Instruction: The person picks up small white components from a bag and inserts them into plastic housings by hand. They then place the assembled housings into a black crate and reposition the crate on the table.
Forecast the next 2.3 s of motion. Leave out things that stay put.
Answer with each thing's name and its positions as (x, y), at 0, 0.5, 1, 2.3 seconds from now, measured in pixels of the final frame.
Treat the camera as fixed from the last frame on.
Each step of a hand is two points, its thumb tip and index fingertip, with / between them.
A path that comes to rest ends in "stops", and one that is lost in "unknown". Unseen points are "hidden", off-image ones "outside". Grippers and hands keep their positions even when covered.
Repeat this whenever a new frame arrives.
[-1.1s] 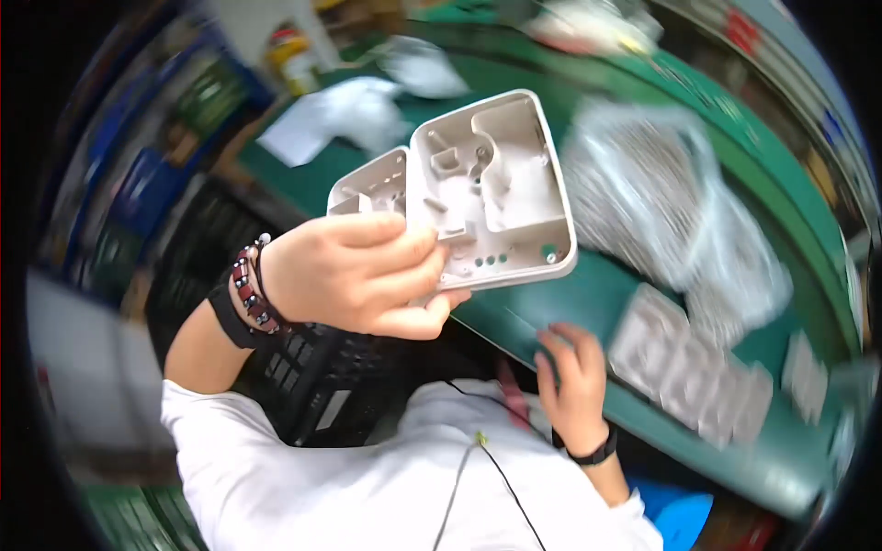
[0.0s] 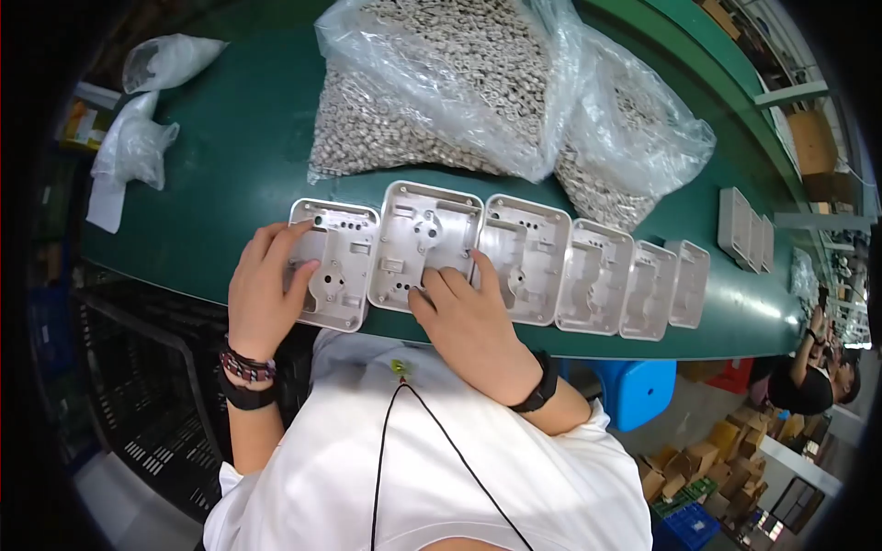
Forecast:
white plastic housing: (332, 264) (267, 234) (336, 246) (257, 228)
white plastic housing: (425, 245) (402, 233) (411, 252) (328, 247)
white plastic housing: (689, 284) (689, 284) (689, 284) (644, 298)
left hand: (304, 260)/(301, 223) (228, 231)/(225, 206) (301, 245)/(298, 207) (266, 219)/(238, 187)
right hand: (434, 335)/(423, 304) (449, 243)/(443, 216) (419, 264)/(413, 204) (641, 320)/(664, 302)

